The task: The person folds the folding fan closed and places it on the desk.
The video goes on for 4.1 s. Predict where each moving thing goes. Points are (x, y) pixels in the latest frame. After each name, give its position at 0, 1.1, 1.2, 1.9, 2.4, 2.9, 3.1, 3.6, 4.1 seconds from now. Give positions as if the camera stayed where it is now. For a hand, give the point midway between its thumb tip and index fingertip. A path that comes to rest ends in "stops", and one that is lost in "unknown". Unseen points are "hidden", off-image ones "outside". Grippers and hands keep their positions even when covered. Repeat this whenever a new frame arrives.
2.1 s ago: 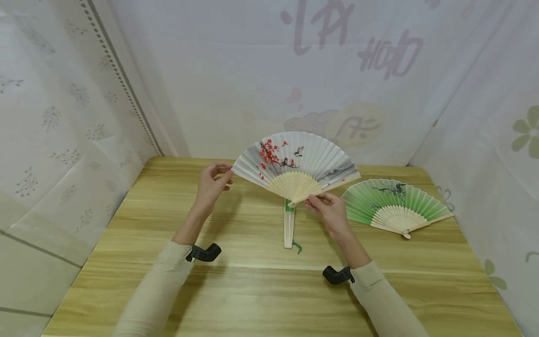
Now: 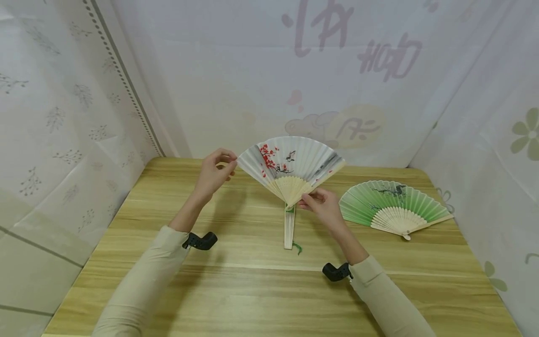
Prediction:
white folding fan with red blossoms: (291, 172) (292, 174) (291, 174) (291, 176) (291, 178) (291, 180) (290, 181) stops
left hand: (228, 160) (238, 155) (238, 155) (241, 154) (247, 154) (251, 155) (253, 154) (258, 154) (262, 155)

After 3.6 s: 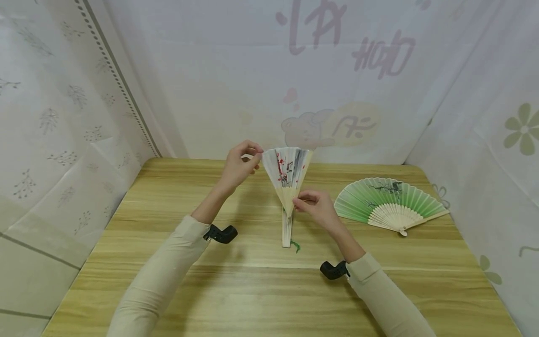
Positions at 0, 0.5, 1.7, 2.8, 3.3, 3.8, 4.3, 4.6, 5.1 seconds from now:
white folding fan with red blossoms: (287, 182) (286, 183) (283, 189) (282, 191) (279, 194) stops
left hand: (254, 153) (258, 154) (261, 153) (262, 156) (263, 156) (267, 160) (266, 161) stops
right hand: (287, 201) (285, 203) (281, 206) (278, 209) stops

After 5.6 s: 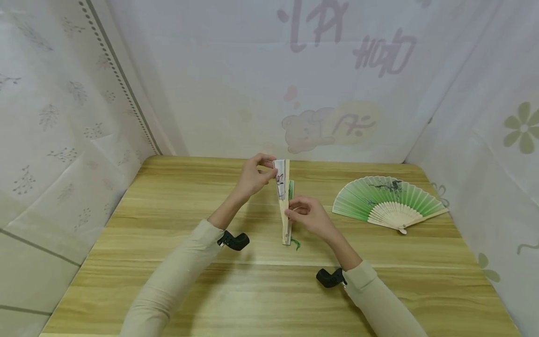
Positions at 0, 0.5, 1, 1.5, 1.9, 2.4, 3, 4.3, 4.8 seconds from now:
white folding fan with red blossoms: (283, 197) (283, 197) (281, 195) (277, 197) (267, 200) (254, 203) (245, 205) (238, 208) (236, 209)
left hand: (269, 165) (271, 166) (272, 172) (266, 199) (257, 204) (244, 206) (233, 209) (224, 212) (228, 209)
right hand: (278, 211) (278, 213) (276, 208) (270, 207) (263, 208) (251, 211) (240, 213) (233, 214) (241, 211)

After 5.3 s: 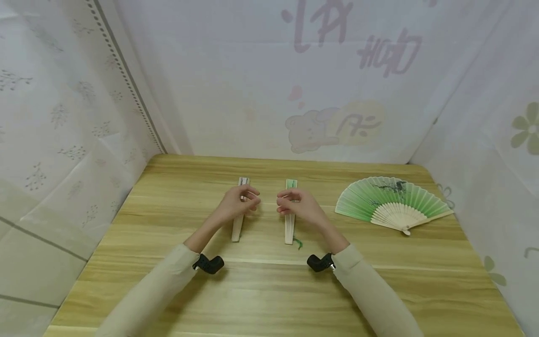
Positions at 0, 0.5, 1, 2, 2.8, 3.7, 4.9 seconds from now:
left hand: (252, 199) (284, 194) (309, 198) (334, 209) (328, 210) stops
right hand: (271, 200) (301, 195) (333, 196) (406, 212) (431, 229) (416, 224) (410, 222)

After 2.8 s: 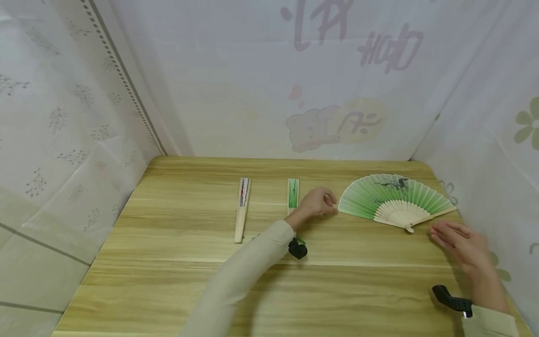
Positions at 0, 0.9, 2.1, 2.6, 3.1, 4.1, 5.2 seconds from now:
green folding fan with ink painting: (397, 199) (397, 200) (398, 199) (396, 195) (393, 190) (335, 180) (291, 174)
left hand: (331, 209) (332, 209) (333, 211) (330, 206) (326, 200) (267, 187) (222, 183)
right hand: (435, 227) (419, 222) (413, 220) (413, 218) (409, 213) (349, 207) (304, 198)

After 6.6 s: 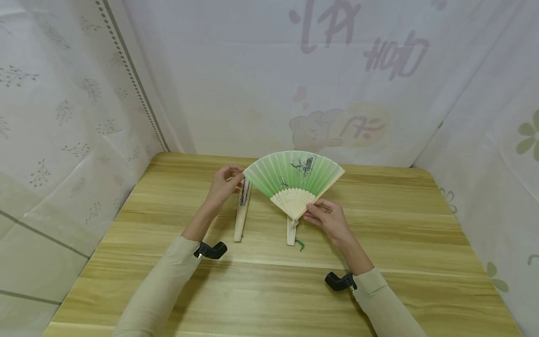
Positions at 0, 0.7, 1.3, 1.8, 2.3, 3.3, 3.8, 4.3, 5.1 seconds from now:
left hand: (236, 174) (247, 167) (252, 164) (257, 163) (262, 161) (270, 160) (273, 161) stops
right hand: (301, 208) (300, 210) (299, 210) (296, 210) (294, 211) stops

